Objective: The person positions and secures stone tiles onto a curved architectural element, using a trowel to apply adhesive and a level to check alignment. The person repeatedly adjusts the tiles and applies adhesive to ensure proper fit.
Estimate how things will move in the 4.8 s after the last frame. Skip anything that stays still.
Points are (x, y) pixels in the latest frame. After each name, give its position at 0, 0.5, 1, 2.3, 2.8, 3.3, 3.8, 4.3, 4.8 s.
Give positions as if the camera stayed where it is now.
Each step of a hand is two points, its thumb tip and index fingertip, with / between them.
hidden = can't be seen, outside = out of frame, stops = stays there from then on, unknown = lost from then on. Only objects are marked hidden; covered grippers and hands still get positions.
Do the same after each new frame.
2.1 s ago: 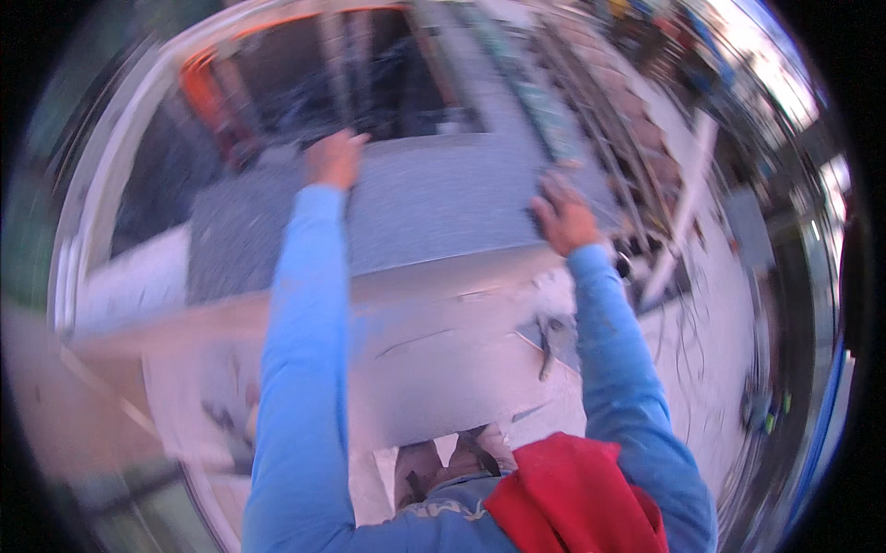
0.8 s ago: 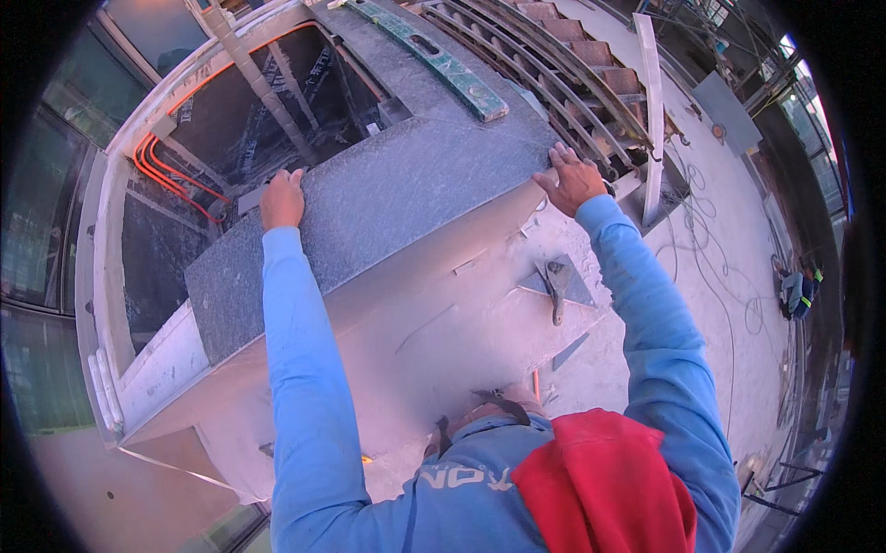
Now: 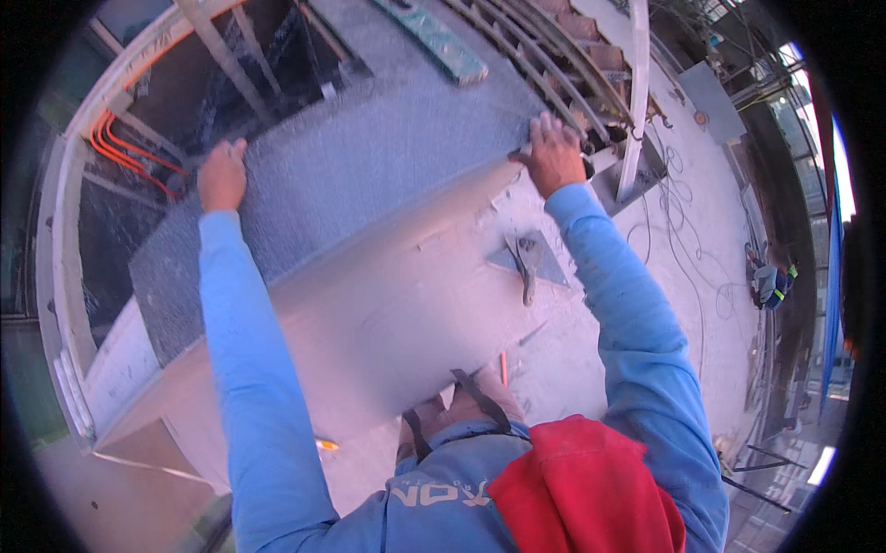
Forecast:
large grey granite slab: (330, 194) (255, 221) hidden (303, 159) (327, 163) (323, 157) (322, 154) (326, 154) (321, 169)
right hand: (514, 157)/(537, 119) (530, 158)/(541, 120) (518, 446)/(515, 438) (322, 414)/(317, 393) (323, 315)/(319, 300) (323, 319)/(313, 300) (334, 295)/(328, 278) (336, 284)/(334, 274) (333, 277)/(331, 274)

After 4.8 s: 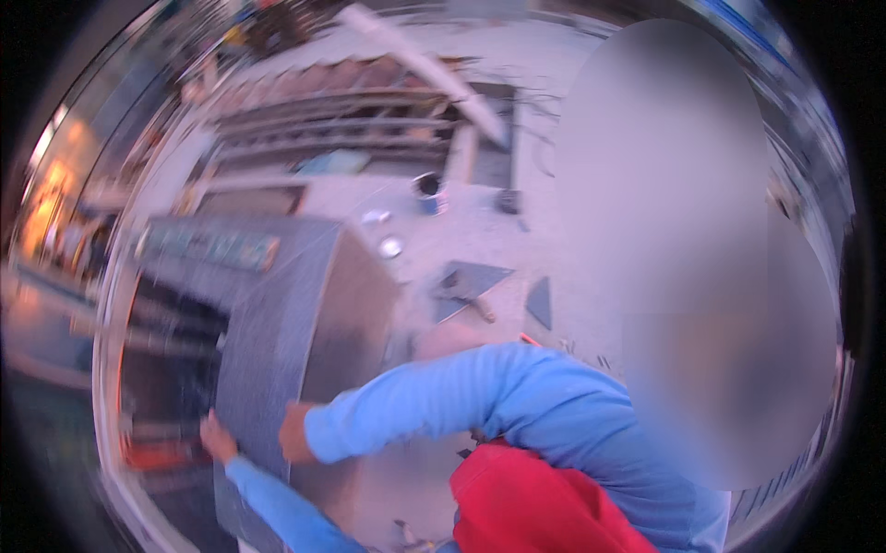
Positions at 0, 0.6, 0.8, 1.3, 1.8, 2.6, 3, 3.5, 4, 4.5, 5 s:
large grey granite slab: (263, 387) (264, 437) (264, 444) (267, 445) (264, 399) (255, 377) stops
right hand: (310, 449)/(310, 448) (331, 444)/(296, 438) (332, 438)/(296, 433) (327, 432)/(295, 425) (333, 439)/(309, 434) (308, 449)/(298, 436) stops

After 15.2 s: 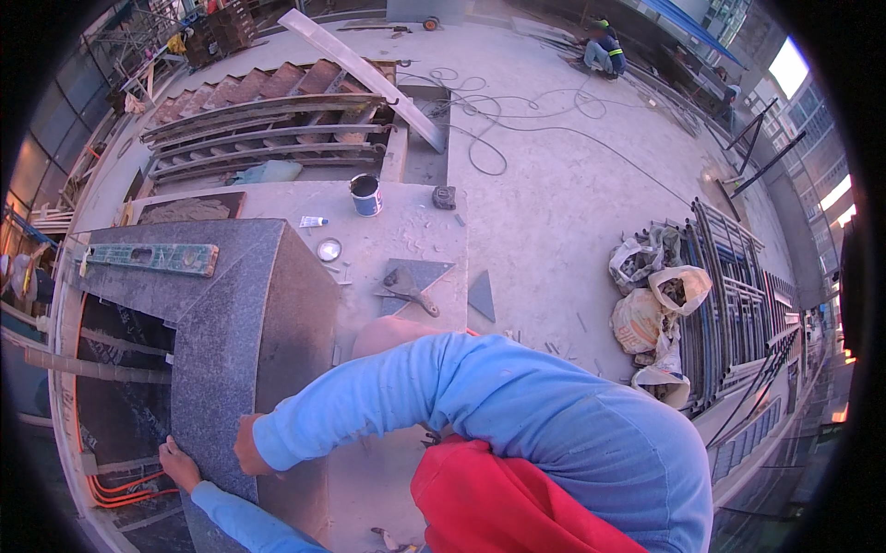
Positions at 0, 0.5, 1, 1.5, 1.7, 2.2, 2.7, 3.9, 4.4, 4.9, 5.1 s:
large grey granite slab: (213, 398) (213, 396) (213, 397) (214, 397) (214, 397) (214, 398) (213, 397) (198, 403) (191, 404) (210, 397) (212, 403)
small grey stone offcut: hidden hidden hidden hidden hidden hidden hidden hidden hidden (490, 174) (472, 181)
right hand: (285, 474)/(267, 461) (289, 472)/(270, 457) (287, 471)/(269, 458) (287, 473)/(270, 459) (289, 473)/(269, 458) (288, 474)/(270, 459) (289, 474)/(266, 458) (462, 254)/(466, 231) (555, 280)/(552, 299) (507, 210)/(515, 194) (473, 183)/(494, 180)

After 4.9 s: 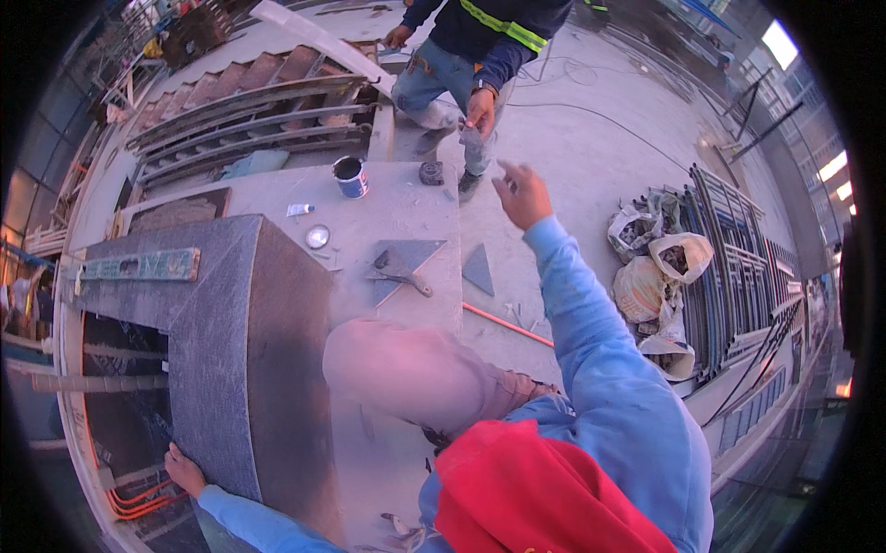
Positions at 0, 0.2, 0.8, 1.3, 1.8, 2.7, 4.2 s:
large grey granite slab: (210, 398) (213, 403) (238, 455) (243, 459) (242, 465) (243, 451) (239, 450)
small grey stone offcut: (472, 147) (454, 156) (292, 214) (162, 520) (174, 516) (202, 531) hidden
left hand: (169, 443)/(175, 453) (170, 445)/(177, 455) (174, 429)/(182, 433) (182, 420)/(183, 424) (178, 427)/(176, 427) (165, 411)/(163, 410) (168, 413)/(166, 412)
right hand: (493, 183)/(501, 166) (456, 157)/(479, 153) (304, 222)/(300, 198) (155, 514)/(150, 514) (162, 512)/(160, 511) (202, 530)/(207, 533) (210, 550)/(208, 523)

